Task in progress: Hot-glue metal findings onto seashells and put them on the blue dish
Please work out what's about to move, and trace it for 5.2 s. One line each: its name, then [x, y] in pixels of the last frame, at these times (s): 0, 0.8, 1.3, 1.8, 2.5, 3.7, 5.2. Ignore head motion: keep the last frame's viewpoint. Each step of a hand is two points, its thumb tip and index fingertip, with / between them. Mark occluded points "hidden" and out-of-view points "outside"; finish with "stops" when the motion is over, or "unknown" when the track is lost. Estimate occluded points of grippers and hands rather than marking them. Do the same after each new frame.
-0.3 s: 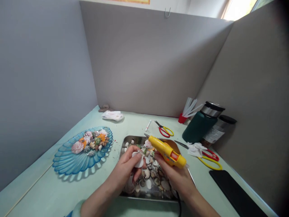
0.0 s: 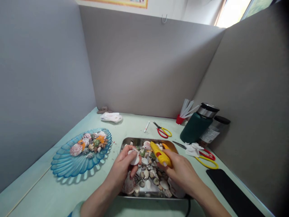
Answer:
yellow hot glue gun: [160, 155] [153, 171] stops
right hand: [162, 162]/[160, 153] [141, 158]/[144, 158] [141, 154]/[144, 156] [143, 151]/[143, 155] [143, 154]/[144, 159] stops

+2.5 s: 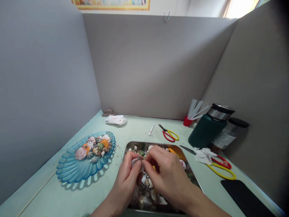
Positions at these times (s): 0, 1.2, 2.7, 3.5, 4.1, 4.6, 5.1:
white seashell with metal finding: [137, 163] [136, 161] [138, 161] [137, 167] [141, 159] stops
left hand: [143, 159]/[141, 162] [137, 155]/[138, 158] [141, 156]/[142, 160] [141, 159]/[149, 157] [142, 158]/[140, 154] stops
right hand: [147, 161]/[149, 167] [144, 162]/[150, 166] [146, 160]/[150, 169] [142, 164]/[144, 167] [147, 157]/[148, 161] [146, 159]/[147, 155] [146, 157]/[146, 156]

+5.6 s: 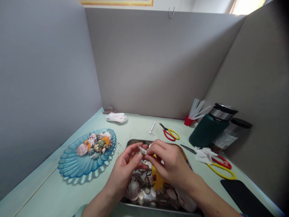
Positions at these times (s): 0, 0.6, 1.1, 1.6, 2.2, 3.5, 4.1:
white seashell with metal finding: [143, 151] [143, 154] [145, 151] [144, 153] [143, 152] [144, 162] [144, 165]
left hand: [142, 153]/[143, 145] [139, 152]/[144, 145] [140, 152]/[143, 147] [143, 154]/[142, 154] [145, 154]/[145, 148] [141, 157]/[154, 166] [142, 157]/[152, 175]

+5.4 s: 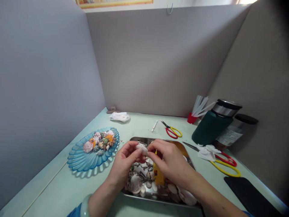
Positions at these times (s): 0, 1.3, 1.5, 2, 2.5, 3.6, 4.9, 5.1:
white seashell with metal finding: [142, 149] [142, 150] [142, 150] [144, 152] [146, 153] [147, 155] stops
left hand: [142, 149]/[139, 145] [145, 153]/[147, 142] [145, 153]/[148, 143] [146, 157]/[148, 142] [149, 161]/[148, 142] [149, 163]/[150, 143] [148, 166]/[151, 145] [149, 166]/[151, 145]
right hand: [149, 151]/[150, 156] [148, 156]/[146, 161] [148, 157]/[147, 162] [148, 152]/[151, 164] [148, 147]/[151, 157] [147, 149]/[151, 159] [148, 150]/[154, 159] [148, 150]/[155, 160]

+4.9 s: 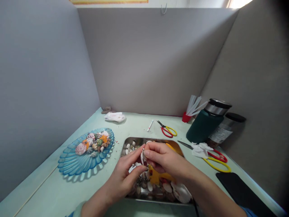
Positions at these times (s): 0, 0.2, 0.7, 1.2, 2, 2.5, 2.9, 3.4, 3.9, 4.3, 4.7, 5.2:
yellow hot glue gun: [157, 176] [157, 176] [157, 176] [157, 176] [157, 176] [157, 176] [157, 176] [157, 176] [157, 176] [157, 176] [157, 176] [157, 169]
white seashell with metal finding: [143, 157] [143, 157] [143, 156] [143, 156] [127, 149] [92, 147] [92, 149] [90, 153] [81, 150] [83, 151] stops
left hand: [144, 167]/[146, 145] [144, 166]/[146, 145] [143, 164]/[146, 144] [143, 165]/[146, 145] [130, 156]/[125, 149] [94, 149]/[90, 147] [94, 148]/[87, 153] [93, 154]/[87, 155] [88, 150]/[79, 155] [102, 149]/[97, 154] [136, 182]/[137, 174] [131, 181]/[136, 180]
right hand: [143, 151]/[149, 159] [143, 150]/[150, 161] [145, 147]/[150, 162] [144, 149]/[151, 162] [157, 141]/[157, 150] [170, 142]/[169, 151] [171, 143]/[169, 152] [170, 145]/[169, 153] [171, 144]/[170, 151] [163, 145]/[161, 152] [150, 153]/[150, 158] [167, 180]/[166, 172]

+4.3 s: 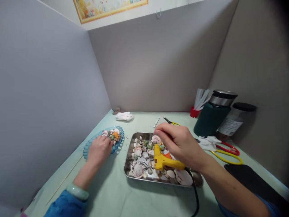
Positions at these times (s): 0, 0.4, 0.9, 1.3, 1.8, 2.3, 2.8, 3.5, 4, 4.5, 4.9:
yellow hot glue gun: [163, 160] [163, 160] [161, 158] [162, 136] [169, 129] [169, 131] [168, 133] [167, 136] stops
pale ribbed seashell: hidden hidden hidden hidden [145, 157] hidden hidden hidden [150, 170] stops
left hand: [114, 141]/[111, 146] [142, 167]/[143, 161] [138, 166]/[142, 166] [143, 169]/[142, 167] [144, 157]/[140, 162] unknown
right hand: [157, 132]/[157, 138] [151, 141]/[151, 145] [170, 167]/[169, 160] [169, 142]/[169, 142] [168, 138]/[165, 138] [167, 140]/[163, 138] [166, 142]/[163, 140] [166, 146]/[163, 142] stops

